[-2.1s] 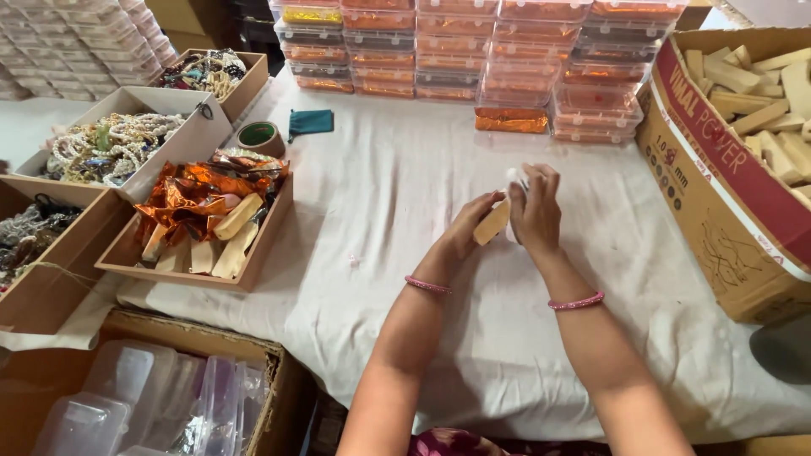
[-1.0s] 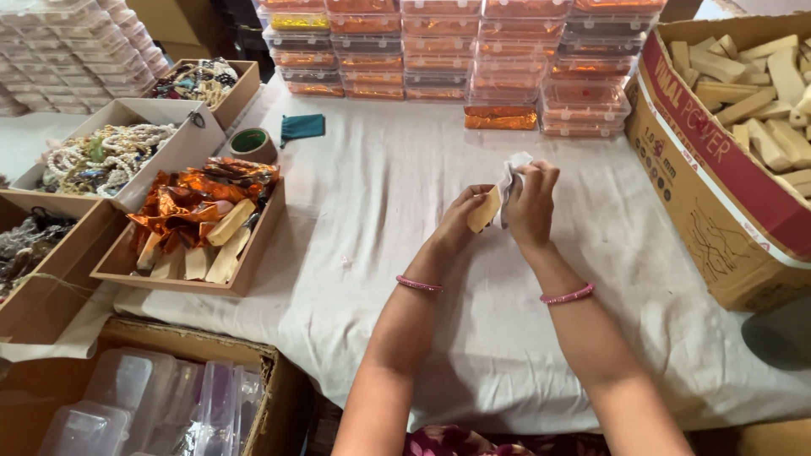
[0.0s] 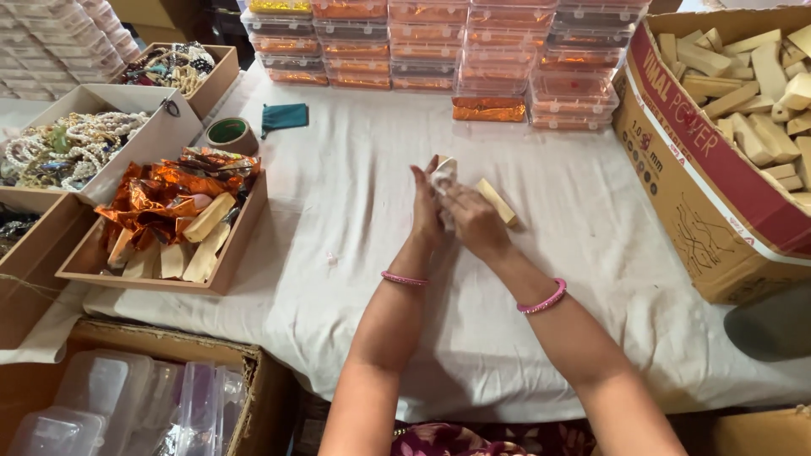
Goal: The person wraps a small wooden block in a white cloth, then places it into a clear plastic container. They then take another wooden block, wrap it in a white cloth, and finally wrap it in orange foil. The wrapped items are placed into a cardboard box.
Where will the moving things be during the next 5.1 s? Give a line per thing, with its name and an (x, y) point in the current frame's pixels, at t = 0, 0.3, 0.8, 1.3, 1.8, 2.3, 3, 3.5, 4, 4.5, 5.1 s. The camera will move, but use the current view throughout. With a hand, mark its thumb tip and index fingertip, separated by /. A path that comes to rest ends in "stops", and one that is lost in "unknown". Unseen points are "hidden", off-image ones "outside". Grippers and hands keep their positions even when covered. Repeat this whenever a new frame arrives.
white cloth: (442, 181) (467, 165) (439, 179) (461, 167) (472, 165) (478, 175) (437, 180) (484, 194) (448, 180) (488, 176) (491, 160)
small wooden block: (445, 170) (456, 198) (447, 168) (456, 204) (460, 201) (463, 211) (442, 168) (471, 213) (468, 202) (465, 192) (466, 208)
left hand: (414, 168)/(440, 157) (430, 168)/(464, 164) (414, 165)/(441, 154) (435, 168)/(471, 169) (434, 166)/(473, 167) (466, 177)/(481, 181) (424, 173)/(433, 156) (482, 189)/(492, 182) (450, 180)/(458, 172) (462, 177)/(460, 168) (468, 182)/(482, 173)
right hand: (453, 208)/(441, 190) (469, 185)/(463, 168) (443, 211)/(434, 191) (467, 189)/(462, 169) (473, 184)/(468, 161) (481, 175)/(480, 164) (437, 208)/(429, 185) (487, 179)/(486, 164) (454, 205)/(453, 181) (497, 169)/(501, 154) (483, 169)/(490, 145)

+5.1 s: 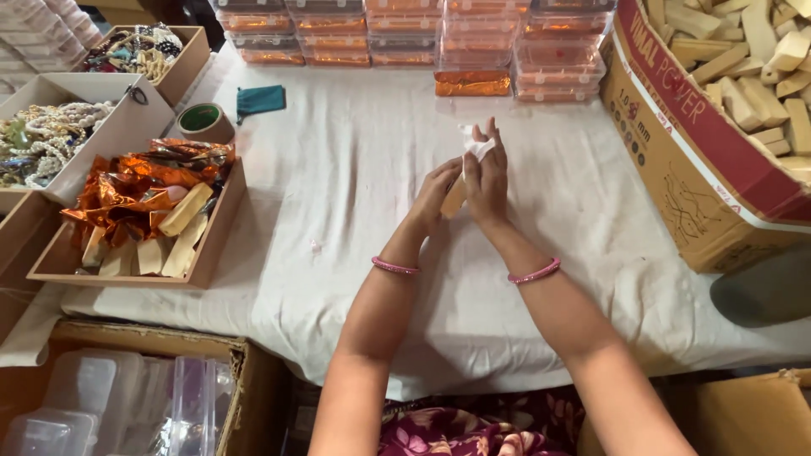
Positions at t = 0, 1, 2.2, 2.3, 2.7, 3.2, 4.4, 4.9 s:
white cloth: (478, 146) (460, 163) (466, 140) (494, 131) (420, 169) (467, 160) (432, 193) (435, 160)
small wooden block: (454, 196) hidden (402, 196) stops
small wooden block: hidden (456, 192) (452, 187) (458, 188) (447, 187) (434, 185) (418, 190) (430, 196)
left hand: (455, 169)/(469, 159) (448, 169)/(443, 152) (448, 168)/(460, 161) (457, 174)/(470, 172) (442, 186)/(442, 159) (437, 164)/(448, 161) (427, 185)/(415, 178) (415, 163)/(440, 157)
right hand: (470, 155)/(476, 130) (467, 171)/(460, 147) (467, 155)/(474, 131) (485, 150)/(503, 126) (426, 187)/(427, 156) (476, 160)/(478, 146) (437, 193)/(439, 183) (428, 193)/(423, 164)

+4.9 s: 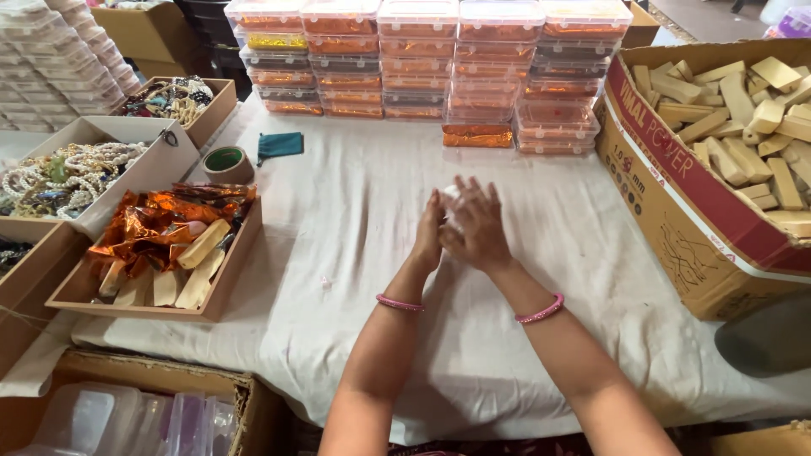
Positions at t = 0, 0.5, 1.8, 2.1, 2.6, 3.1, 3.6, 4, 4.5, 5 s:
white cloth: (450, 194) (489, 210) (465, 188) (439, 198) (494, 213) (433, 242) (465, 196) (471, 201) (450, 202) (490, 201)
small wooden block: (421, 225) (421, 225) (421, 225) (421, 218) (422, 208) (422, 200) (451, 226) (468, 228) (449, 223) (444, 199)
small wooden block: (453, 223) (468, 228) hidden hidden (482, 222) (482, 222) (482, 222) (482, 222) (482, 222) (477, 200)
left hand: (430, 196)/(453, 192) (463, 220)/(460, 195) (460, 205)/(464, 198) (447, 203)/(460, 194) (468, 220)/(466, 215) (410, 196)/(403, 177) (434, 194)/(457, 190) (450, 195)/(477, 193) (416, 191)/(454, 194) (435, 186)/(435, 182)
right hand: (442, 225)/(439, 197) (494, 183)/(496, 179) (470, 197)/(483, 169) (432, 227)/(425, 196) (512, 185)/(499, 198) (425, 246)/(426, 229) (460, 202)/(464, 184) (480, 190)/(476, 186) (448, 221)/(441, 198) (481, 214)/(493, 182)

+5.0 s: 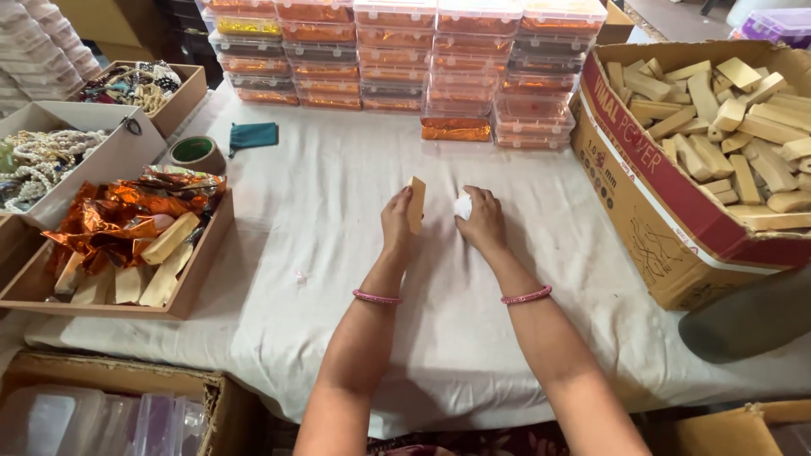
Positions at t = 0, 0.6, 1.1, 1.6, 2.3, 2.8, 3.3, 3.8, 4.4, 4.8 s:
white cloth: (464, 205) (458, 204) (453, 187) (421, 200) (408, 209) (388, 230) (433, 214) (438, 219) (474, 206) (463, 197)
small wooden block: (416, 205) (422, 211) (437, 225) (419, 236) (419, 242) (418, 200) (403, 212) (408, 213) (378, 228) (378, 228)
small wooden block: (444, 210) (446, 195) hidden hidden hidden (433, 217) (433, 217) (433, 217) (417, 266) (444, 225)
left hand: (409, 190)/(410, 185) (414, 193)/(425, 198) (417, 187)/(449, 202) (428, 215)/(437, 199) (429, 219)/(431, 205) (416, 201)/(425, 200) (401, 196)/(406, 200) (405, 207)/(395, 185) (433, 261)/(435, 211) (454, 240)/(449, 200)
right hand: (455, 218)/(467, 186) (451, 208)/(457, 192) (441, 201)/(447, 177) (411, 223)/(411, 192) (411, 223)/(413, 193) (394, 245)/(389, 218) (431, 217)/(434, 199) (435, 223)/(434, 205) (469, 194)/(472, 183) (467, 193)/(464, 186)

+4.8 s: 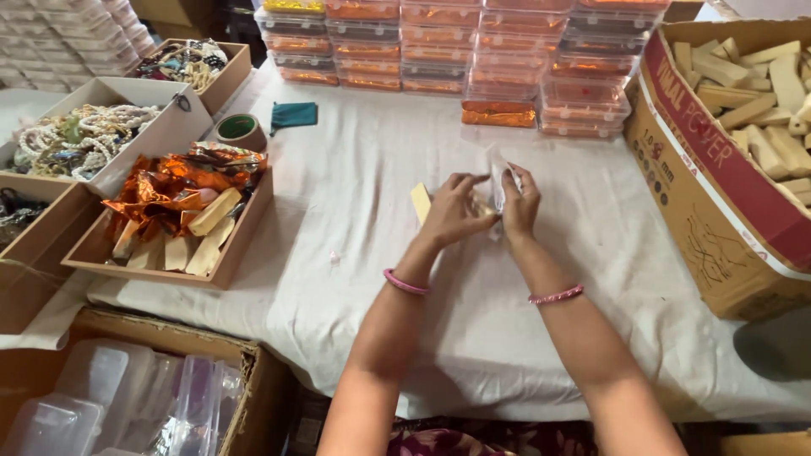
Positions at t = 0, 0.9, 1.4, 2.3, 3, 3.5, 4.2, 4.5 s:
white cloth: (499, 181) (457, 176) (504, 169) (439, 185) (450, 177) (471, 172) (492, 181) (486, 181)
small wooden block: (482, 209) (475, 202) (472, 199) (460, 175) hidden hidden (484, 204) (468, 217)
left hand: (489, 225)/(485, 184) (470, 193)/(476, 171) (474, 194)/(480, 173) (425, 175)/(456, 165) (426, 176)/(450, 169) (451, 177)/(469, 170) (480, 200)/(467, 167) (425, 206)/(415, 187)
right hand: (504, 177)/(501, 170) (473, 191)/(478, 165) (502, 179)/(502, 164) (442, 223)/(441, 188) (450, 204)/(451, 176) (462, 192)/(467, 172) (485, 188)/(490, 169) (480, 193)/(479, 175)

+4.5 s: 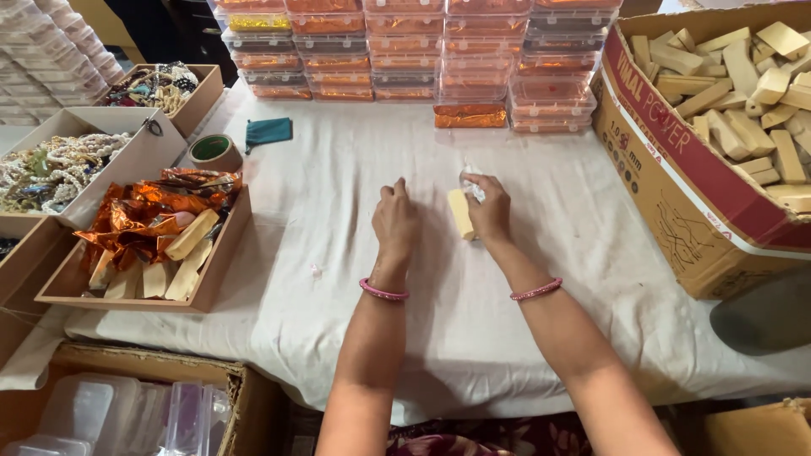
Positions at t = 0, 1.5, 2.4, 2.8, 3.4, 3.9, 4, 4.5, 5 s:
white cloth: (471, 181) (476, 184) (442, 191) (453, 196) (449, 195) (461, 179) (463, 176) (453, 201) (451, 204)
small wooden block: (460, 214) (460, 214) (427, 200) (442, 218) (445, 212) stops
left hand: (412, 210)/(401, 191) (405, 172)/(424, 175) (412, 182)/(400, 169) (417, 187)/(414, 165) (432, 197)/(420, 167) (441, 214)/(418, 164) (450, 222)/(421, 165) stops
right hand: (466, 193)/(464, 175) (471, 185)/(472, 173) (443, 205)/(440, 189) (439, 207)/(444, 185) (445, 218)/(443, 187) (441, 205)/(439, 188) (456, 198)/(458, 178) stops

